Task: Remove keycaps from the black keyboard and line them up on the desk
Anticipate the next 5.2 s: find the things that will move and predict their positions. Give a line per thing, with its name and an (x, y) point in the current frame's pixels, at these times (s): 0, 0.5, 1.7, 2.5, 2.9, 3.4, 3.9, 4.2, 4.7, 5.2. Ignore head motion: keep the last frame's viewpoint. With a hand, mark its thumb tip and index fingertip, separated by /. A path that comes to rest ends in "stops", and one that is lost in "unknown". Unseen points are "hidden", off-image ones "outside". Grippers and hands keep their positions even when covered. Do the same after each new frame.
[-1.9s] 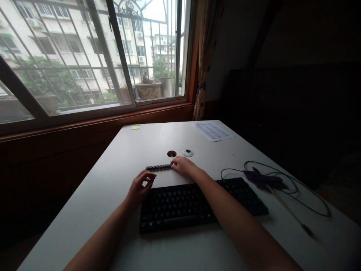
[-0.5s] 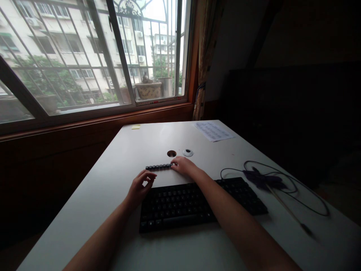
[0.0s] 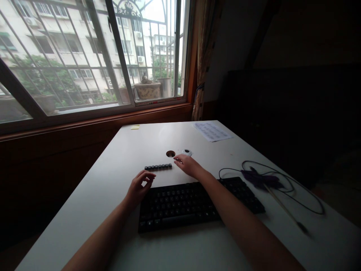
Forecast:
wire keycap puller: (178, 160) (198, 168) (194, 175) (191, 175) (179, 180) (174, 183) stops
black keycap: hidden hidden hidden (183, 183) (168, 185) (163, 186) (162, 186) stops
left hand: (152, 180)/(156, 178) (152, 180)/(156, 179) (154, 181)/(157, 180) (155, 184)/(159, 182) (159, 190)/(162, 185) (160, 191)/(161, 188) (160, 190)/(161, 188) stops
right hand: (175, 162)/(173, 159) (196, 163)/(193, 166) (194, 170)/(193, 175) (193, 170)/(193, 172) (184, 176)/(182, 176) (180, 181)/(175, 179) (179, 181)/(175, 179) (179, 181)/(175, 179) (179, 183)/(174, 180) (180, 185)/(174, 182)

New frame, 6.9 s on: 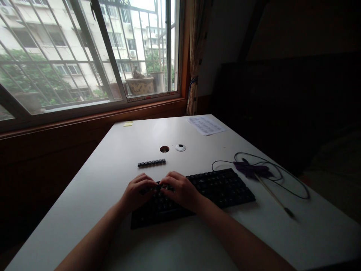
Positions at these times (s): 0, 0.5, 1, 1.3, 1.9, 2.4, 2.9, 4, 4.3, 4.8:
wire keycap puller: (168, 187) (170, 182) (169, 185) (168, 186) (170, 179) (175, 161) (175, 158) (171, 157) stops
black keycap: (158, 184) (161, 181) (159, 184) (159, 183) (163, 179) (172, 164) (170, 161) (167, 160) stops
left hand: (155, 190)/(157, 186) (153, 190)/(160, 185) (154, 188)/(157, 184) (155, 189)/(158, 186) (153, 185)/(156, 187) (149, 178)/(153, 182) stops
right hand: (163, 190)/(161, 186) (165, 185)/(164, 182) (164, 187)/(163, 184) (163, 189)/(161, 186) (168, 183)/(164, 179) (175, 165)/(174, 164) (173, 164)/(172, 161) (169, 161)/(168, 159) stops

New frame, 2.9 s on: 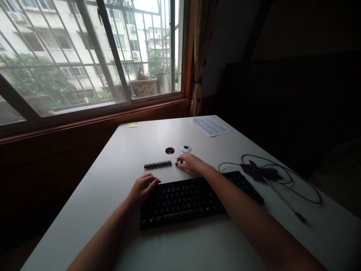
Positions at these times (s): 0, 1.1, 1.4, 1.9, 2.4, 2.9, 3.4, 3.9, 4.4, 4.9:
wire keycap puller: (180, 160) (177, 159) (177, 159) (177, 159) (177, 159) (177, 159) (177, 159) (188, 155) (205, 168) (202, 173)
right hand: (179, 166)/(178, 163) (175, 163)/(174, 161) (175, 163)/(174, 161) (175, 163)/(174, 161) (175, 163)/(174, 161) (175, 163)/(174, 161) (175, 163)/(174, 161) (185, 155)/(184, 159) (205, 161)/(203, 167) (198, 171)/(200, 174)

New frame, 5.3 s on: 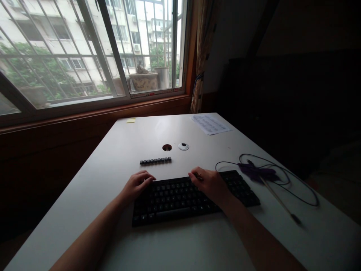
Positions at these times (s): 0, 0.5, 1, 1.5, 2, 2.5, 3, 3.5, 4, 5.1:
wire keycap puller: (197, 176) (200, 175) (200, 173) (201, 180) (202, 174) (202, 172) (190, 177) (177, 185) (176, 187) (181, 192)
black keycap: hidden hidden hidden hidden (193, 179) (191, 175) (178, 176) (163, 185) (160, 188) (162, 192)
left hand: (152, 178)/(156, 181) (152, 178)/(156, 181) (153, 178)/(156, 181) (153, 178)/(156, 181) (153, 178)/(156, 181) (153, 178)/(156, 181) (154, 182)/(158, 179) (161, 190)/(163, 182) (157, 189)/(161, 188) (157, 195)/(162, 193)
right hand: (191, 174)/(193, 177) (194, 174)/(195, 180) (194, 172)/(196, 179) (195, 179)/(196, 184) (197, 170)/(198, 179) (201, 166)/(200, 173) (193, 173)/(190, 177) (182, 182)/(174, 184) (181, 184)/(174, 187) (177, 189)/(175, 193)

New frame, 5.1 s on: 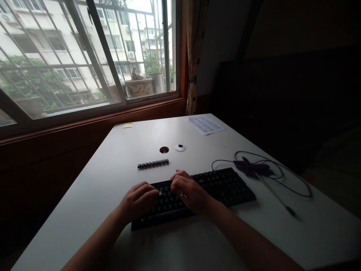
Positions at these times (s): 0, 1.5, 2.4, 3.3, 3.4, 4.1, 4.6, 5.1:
wire keycap puller: (178, 191) (180, 198) (178, 198) (186, 155) (187, 154) (186, 158) (179, 158) (177, 159)
black keycap: (160, 193) (163, 191) (163, 190) (179, 157) (181, 156) (180, 159) (173, 160) (172, 160)
left hand: (155, 197)/(160, 194) (159, 196)/(162, 193) (159, 196)/(163, 194) (153, 192)/(156, 186) (152, 194)/(154, 187) (148, 190)/(149, 189) stops
right hand: (174, 189)/(172, 193) (167, 198)/(164, 190) (165, 199)/(164, 189) (182, 161)/(180, 157) (183, 159)/(182, 155) (182, 161)/(181, 158) (176, 161)/(174, 158) (173, 163)/(172, 158)

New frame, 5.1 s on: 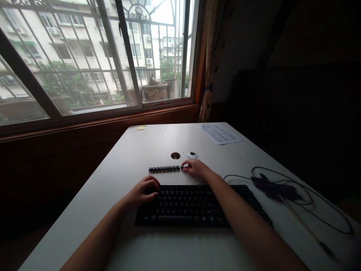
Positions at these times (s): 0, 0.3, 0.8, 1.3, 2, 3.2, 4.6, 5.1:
wire keycap puller: (188, 166) (188, 166) (187, 166) (187, 166) (188, 166) (208, 175) (206, 175) (204, 176)
right hand: (184, 170)/(182, 165) (184, 170)/(182, 166) (183, 170)/(182, 166) (183, 170)/(182, 166) (183, 170)/(182, 165) (203, 165)/(203, 176) (199, 170)/(200, 180) (197, 172)/(200, 182)

